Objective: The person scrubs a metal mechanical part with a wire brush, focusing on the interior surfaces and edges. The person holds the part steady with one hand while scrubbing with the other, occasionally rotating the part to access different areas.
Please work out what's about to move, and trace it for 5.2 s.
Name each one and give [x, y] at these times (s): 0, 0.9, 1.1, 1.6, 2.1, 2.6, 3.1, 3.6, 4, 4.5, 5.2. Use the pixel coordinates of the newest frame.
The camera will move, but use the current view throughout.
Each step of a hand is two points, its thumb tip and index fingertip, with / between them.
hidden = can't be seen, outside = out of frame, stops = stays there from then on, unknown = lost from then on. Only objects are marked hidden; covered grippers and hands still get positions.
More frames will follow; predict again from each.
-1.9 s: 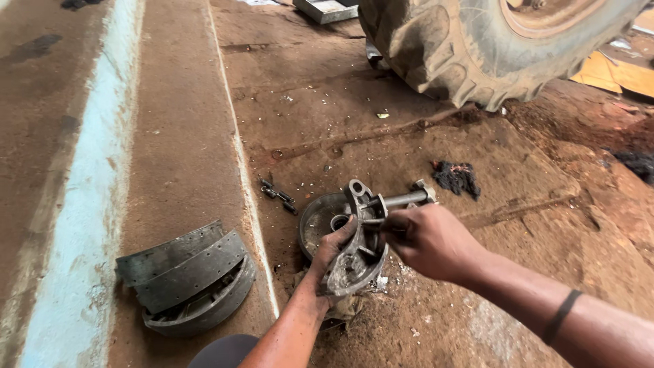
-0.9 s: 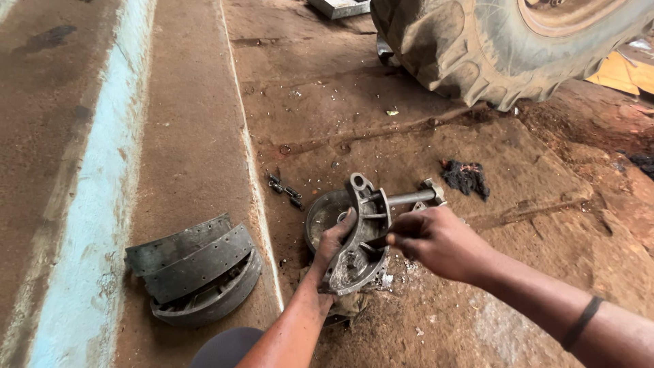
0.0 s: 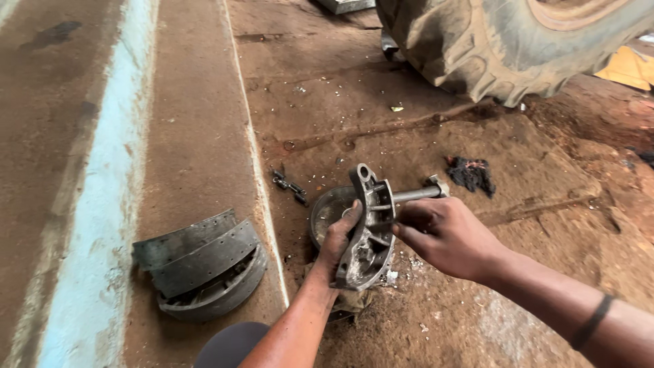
ribbed metal brake shoe: [369, 229] [379, 247] [371, 236] [366, 221] [357, 215] [359, 218] [367, 223] [362, 222] stops
flat metal scraping blade: [384, 226] [385, 255] [376, 246] [371, 243] [366, 243] [366, 254] [374, 253] [370, 260] [377, 253] [366, 253] [372, 242]
left hand: [358, 202]/[382, 211] [381, 224]/[393, 231] [375, 217]/[394, 227] [367, 208]/[383, 212] [344, 200]/[361, 198] [348, 203]/[369, 200] [356, 202]/[378, 209] [349, 200]/[373, 207] [350, 202]/[370, 205] [341, 198]/[367, 203] [345, 199]/[372, 203]
right hand: [398, 230]/[398, 235] [393, 258]/[382, 255] [384, 246]/[379, 248] [382, 237]/[381, 237] [379, 245]/[375, 245] [379, 262]/[372, 263] [385, 264]/[375, 258] [372, 261]/[367, 257] [384, 253]/[382, 249] [375, 259]/[368, 254] [384, 232]/[385, 231]

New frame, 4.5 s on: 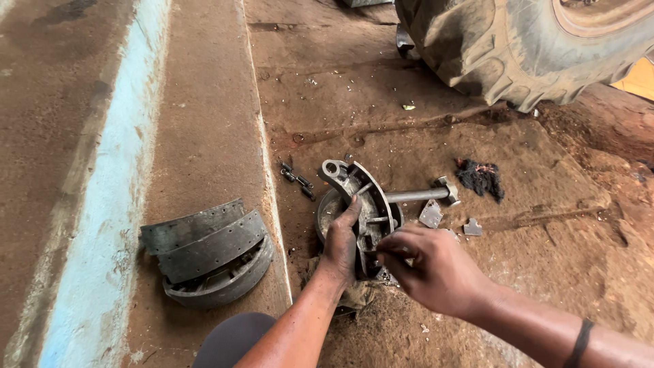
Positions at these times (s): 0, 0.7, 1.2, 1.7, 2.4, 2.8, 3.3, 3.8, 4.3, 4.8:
left hand: [351, 195]/[377, 202] [357, 197]/[381, 202] [349, 196]/[380, 209] [352, 198]/[389, 215] [353, 204]/[377, 207] [352, 198]/[376, 219] [350, 194]/[361, 198] [353, 197]/[384, 214] [356, 198]/[385, 216] [357, 196]/[385, 210]
right hand: [384, 259]/[377, 253] [395, 233]/[395, 231] [389, 250]/[385, 244] [384, 242]/[385, 241] [388, 259]/[388, 254] [384, 246]/[386, 242] [384, 257]/[376, 256] [387, 253]/[382, 254] [392, 251]/[374, 257] [395, 254]/[379, 251]

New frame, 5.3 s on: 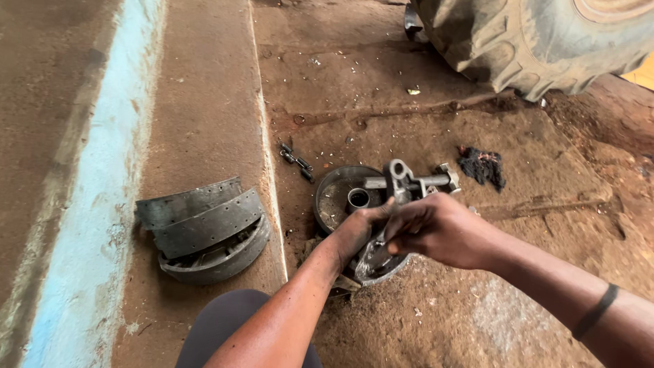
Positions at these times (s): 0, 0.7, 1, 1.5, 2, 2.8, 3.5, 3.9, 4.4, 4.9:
ribbed metal brake shoe: [393, 223] [402, 220] [403, 221] [398, 216] [395, 213] [372, 206] [385, 214] [384, 215] [381, 212] [376, 207]
flat metal scraping blade: [385, 241] [371, 260] [374, 255] [372, 260] [371, 262] [379, 239] [390, 243] [387, 235] [383, 230] [386, 219]
left hand: [390, 199]/[407, 221] [401, 210]/[411, 228] [401, 213]/[411, 229] [401, 216]/[410, 228] [388, 205]/[404, 220] [356, 177]/[385, 192] [377, 184]/[402, 201] [378, 187]/[401, 203] [370, 185]/[397, 202] [365, 180]/[392, 201]
right hand: [394, 248]/[374, 231] [382, 246]/[374, 246] [380, 248]/[380, 246] [374, 247]/[372, 253] [382, 257]/[381, 260] [389, 254]/[388, 246] [395, 257]/[386, 252] [408, 244]/[390, 239] [389, 229]/[384, 225] [400, 217]/[393, 209]

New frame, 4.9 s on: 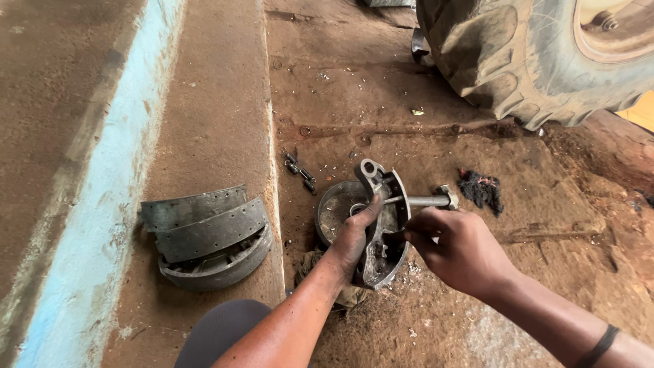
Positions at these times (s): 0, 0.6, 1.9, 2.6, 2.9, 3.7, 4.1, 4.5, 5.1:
ribbed metal brake shoe: [384, 223] [366, 216] [367, 224] [370, 227] [369, 227] [371, 229] [379, 231] [371, 226] [371, 221]
flat metal scraping blade: [395, 237] [390, 247] [375, 260] [380, 265] [378, 268] [379, 262] [384, 260] [392, 242] [384, 250]
left hand: [376, 196]/[400, 219] [353, 200]/[348, 195] [342, 190]/[351, 183] [351, 185]/[359, 182] [348, 184]/[358, 178] [354, 187]/[382, 199] [367, 191]/[382, 194] [345, 185]/[353, 180] [350, 186]/[370, 192]
right hand: [410, 236]/[403, 228] [401, 243]/[398, 232] [387, 261]/[373, 257] [390, 272]/[381, 272] [388, 279]/[376, 274] [389, 266]/[381, 259] [403, 274]/[385, 267] [404, 248]/[397, 242] [404, 257]/[390, 253]

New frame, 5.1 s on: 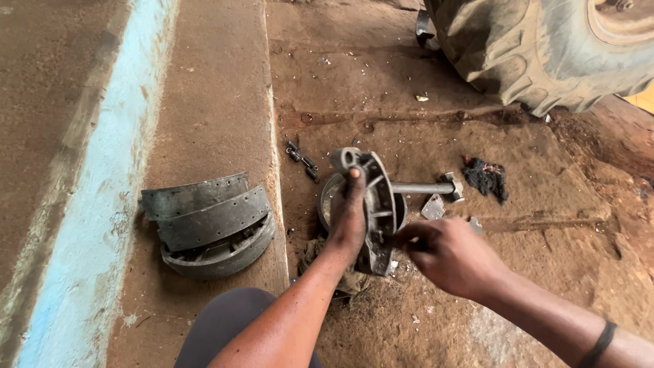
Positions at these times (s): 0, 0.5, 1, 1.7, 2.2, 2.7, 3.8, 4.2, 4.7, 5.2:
ribbed metal brake shoe: [376, 211] [376, 210] [379, 216] [377, 218] [382, 222] [382, 225] [379, 222] stops
flat metal scraping blade: [388, 240] [394, 246] [395, 257] [405, 227] [398, 243] [394, 241] [396, 241] [392, 248] [396, 234] [394, 258]
left hand: [355, 175]/[375, 182] [348, 174]/[366, 172] [362, 178]/[372, 178] [350, 180]/[356, 170] [362, 187]/[377, 188] [360, 186]/[370, 182] [354, 182]/[363, 174] [351, 175]/[353, 172] [356, 177]/[361, 170] [358, 179]/[367, 176]
right hand: [409, 247]/[395, 243] [412, 244]/[405, 236] [398, 257]/[380, 249] [423, 227]/[421, 230] [417, 242]/[404, 246] [404, 239]/[391, 237] [402, 243]/[394, 238] [400, 254]/[386, 250] [410, 233]/[403, 227] [405, 259]/[390, 257]

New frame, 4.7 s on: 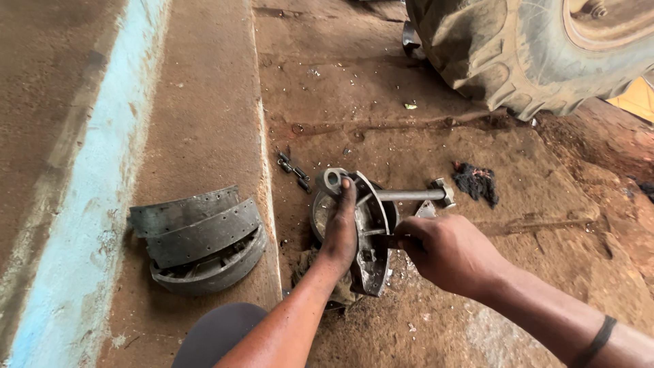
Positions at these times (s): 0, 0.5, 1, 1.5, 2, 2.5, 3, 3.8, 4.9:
ribbed metal brake shoe: [369, 227] [370, 227] [367, 226] [371, 229] [371, 228] [370, 230] [381, 233] [387, 265] [379, 248]
flat metal scraping blade: [387, 241] [387, 266] [390, 240] [385, 271] [383, 252] [379, 257] [398, 244] [391, 251] [372, 270]
left hand: [345, 185]/[352, 177] [348, 188]/[359, 183] [346, 185]/[366, 195] [355, 185]/[367, 203] [349, 182]/[361, 204] [340, 184]/[347, 180] [356, 195]/[383, 214] [374, 206]/[408, 207] [355, 188]/[404, 204]
right hand: [401, 240]/[395, 234] [398, 267]/[383, 265] [405, 242]/[404, 244] [393, 274]/[391, 272] [396, 253]/[391, 251] [392, 254]/[379, 252] [414, 232]/[409, 227] [403, 247]/[395, 241] [387, 276]/[380, 270]

